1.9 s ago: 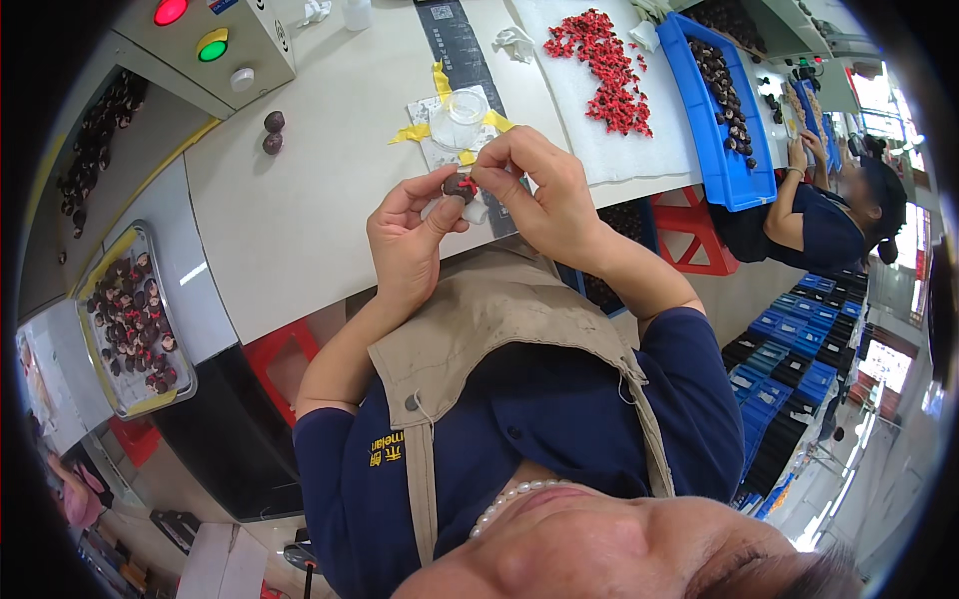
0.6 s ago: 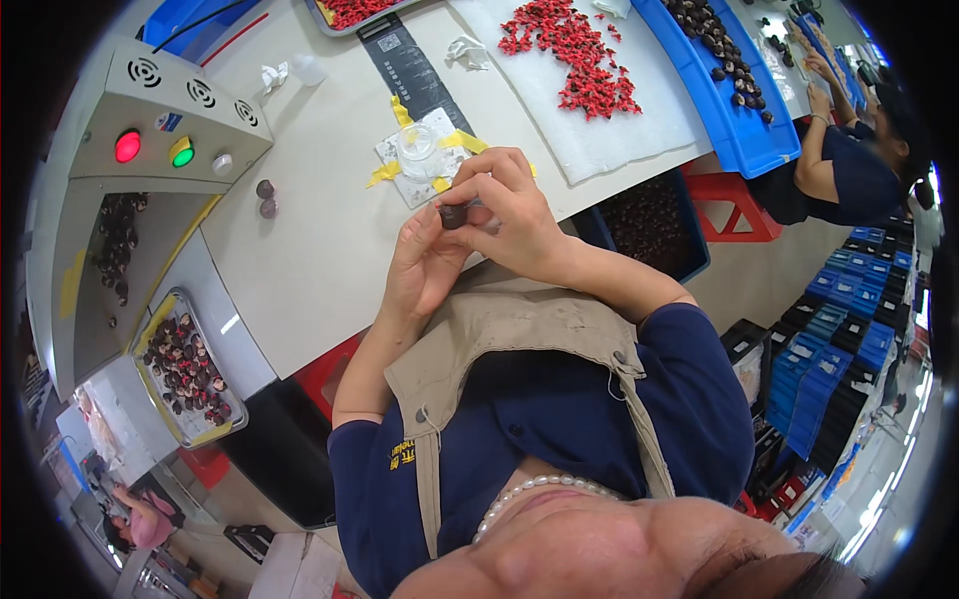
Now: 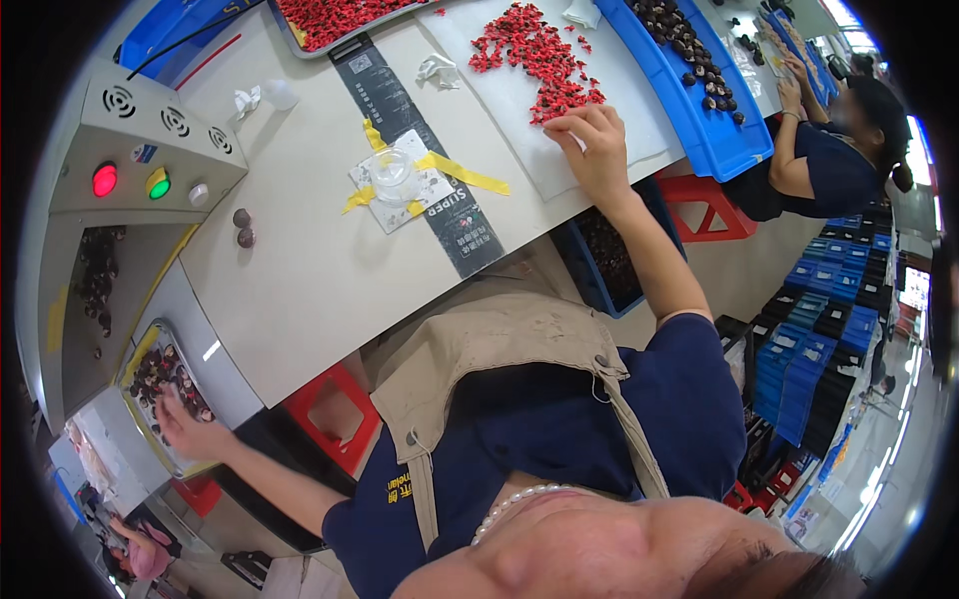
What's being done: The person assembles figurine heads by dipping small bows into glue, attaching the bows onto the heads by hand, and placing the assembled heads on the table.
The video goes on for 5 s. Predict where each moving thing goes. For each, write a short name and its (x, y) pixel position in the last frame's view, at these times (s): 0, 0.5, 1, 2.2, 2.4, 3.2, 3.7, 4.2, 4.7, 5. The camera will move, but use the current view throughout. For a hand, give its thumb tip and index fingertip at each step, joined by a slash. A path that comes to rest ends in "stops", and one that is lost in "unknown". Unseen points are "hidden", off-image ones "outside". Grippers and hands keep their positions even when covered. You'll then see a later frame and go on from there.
brown figurine head: (241, 219) (241, 219) (233, 193) (400, 261) (403, 253) (409, 247) (408, 252) (413, 259) (426, 258) (434, 255)
small red bow: hidden hidden (531, 123) (414, 136) (389, 141) (410, 243) (412, 248) (419, 250) hidden hidden
left hand: (164, 400)/(159, 392) (171, 319)/(162, 312) (251, 184)/(248, 172) (382, 268)/(395, 242) (385, 257)/(395, 235) (414, 260)/(403, 231) (415, 265)/(401, 233) (424, 270)/(414, 239) (403, 253)/(440, 231) (408, 243)/(447, 229)
right hand: (553, 131)/(553, 124) (534, 109)/(536, 102) (533, 127)/(536, 119) (401, 146)/(403, 139) (398, 131)/(401, 124) (418, 233)/(424, 224) (420, 238)/(423, 233) (426, 257)/(438, 254) (438, 265)/(426, 238) (445, 266)/(436, 225)

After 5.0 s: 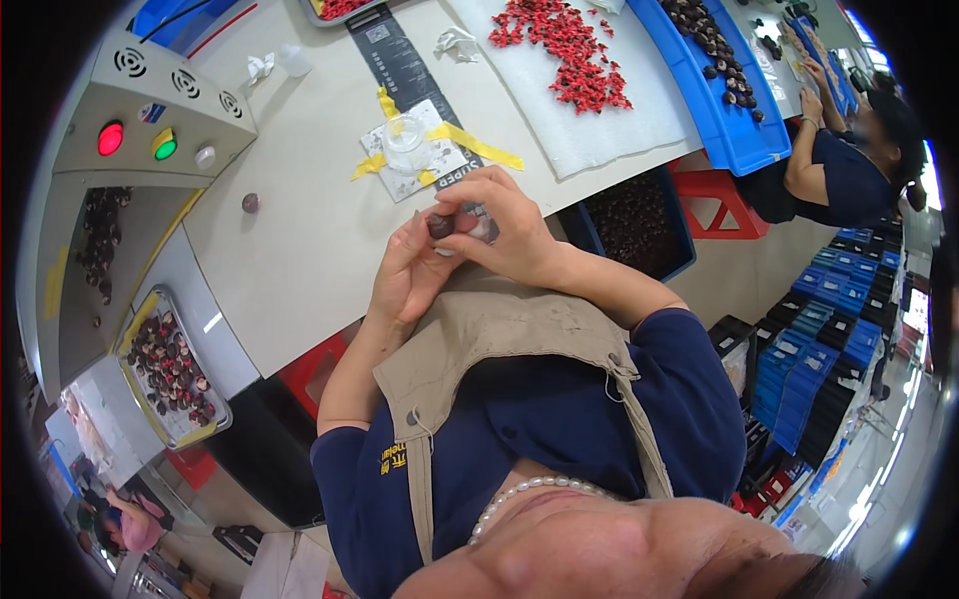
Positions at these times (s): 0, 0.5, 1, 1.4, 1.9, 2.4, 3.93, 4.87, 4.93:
brown figurine head: (441, 226) (155, 364) hidden hidden hidden hidden hidden hidden hidden
brown figurine head: (250, 202) (250, 202) (250, 202) (264, 197) (400, 244) (403, 228) (420, 219) (441, 212) (443, 210)
small red bow: hidden hidden (558, 97) (484, 114) (417, 120) (410, 119) (428, 209) (445, 204) (446, 202)
left hand: (415, 213)/(456, 201) (159, 351)/(147, 353) (212, 238)/(203, 228) (278, 199)/(268, 183) (400, 248)/(406, 220) (405, 234)/(407, 206) (421, 225)/(419, 197) (432, 212)/(438, 193) (433, 212)/(440, 193)
right hand: (452, 238)/(444, 194) (570, 86)/(577, 87) (559, 85)/(564, 81) (489, 106)/(491, 104) (423, 109)/(430, 106) (417, 113)/(422, 109) (436, 198)/(440, 194) (454, 192)/(454, 193) (456, 192)/(456, 192)

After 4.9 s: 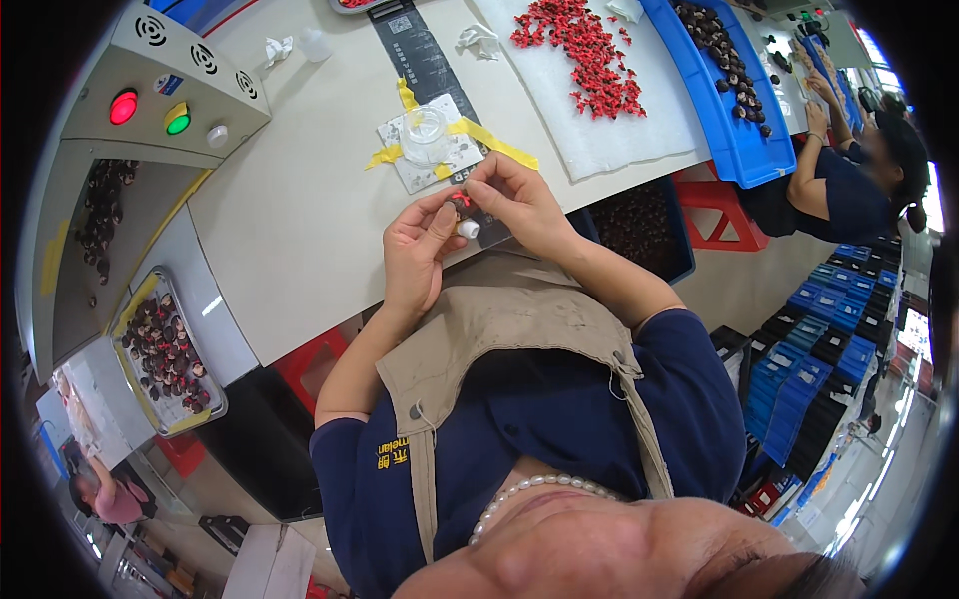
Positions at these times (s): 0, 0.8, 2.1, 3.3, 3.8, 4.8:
brown figurine head: (457, 205) (440, 205) (437, 204) (165, 347) hidden hidden
small red bow: (460, 198) (438, 198) (433, 197) hidden hidden hidden
crumpled white tissue: (478, 42) (474, 33) (484, 201) (494, 63) stops
left hand: (447, 206)/(454, 188) (432, 214)/(430, 189) (426, 207)/(428, 185) (166, 348)/(153, 343) (170, 125)/(165, 135) (194, 83)/(178, 80)
right hand: (471, 187)/(470, 188) (470, 28)/(472, 15) (477, 202)/(488, 191) (590, 110)/(592, 97) (583, 107)/(588, 103) (588, 108)/(592, 105)

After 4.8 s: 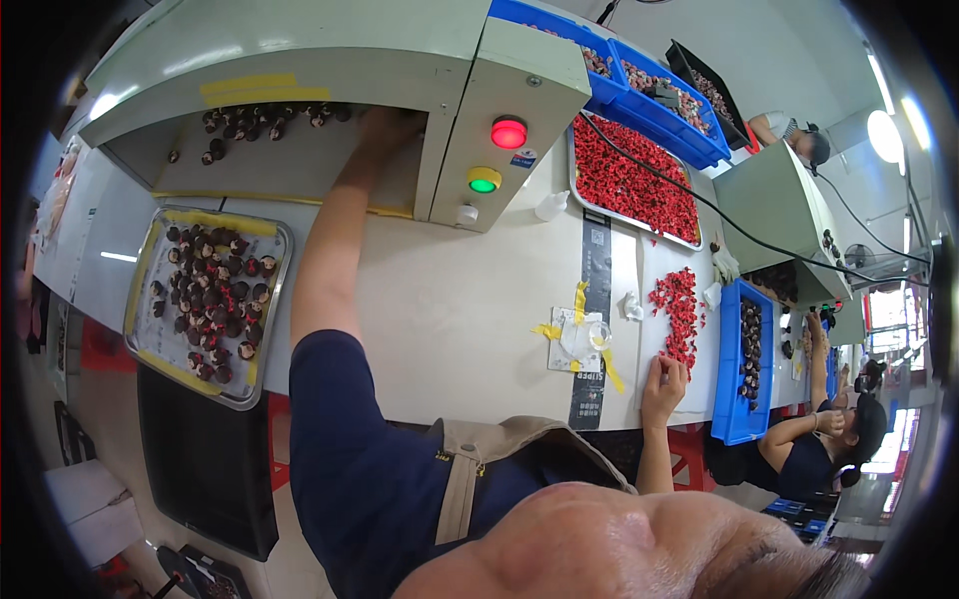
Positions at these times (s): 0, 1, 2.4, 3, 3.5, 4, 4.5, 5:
handful of brown figurine heads: hidden (375, 200) (397, 258) (397, 269) stops
brown figurine head: hidden hidden hidden (507, 349) (540, 374) (541, 378) (542, 378) (557, 379)
small red bow: hidden hidden (651, 364) (651, 366) (620, 352) (599, 332) (598, 325) (581, 377)
left hand: (427, 116)/(416, 96) (389, 197)/(387, 181) (417, 277)/(416, 247) (503, 357)/(509, 326) (533, 378)/(541, 354) (532, 380)/(543, 359) (536, 383)/(545, 362) (554, 387)/(558, 363)
right hand: (658, 361)/(661, 360) (655, 361)/(658, 361) (651, 370)/(658, 370) (658, 376)/(659, 371) (628, 350)/(628, 347) (606, 329)/(611, 329) (606, 325)/(608, 324) (592, 376)/(596, 373)

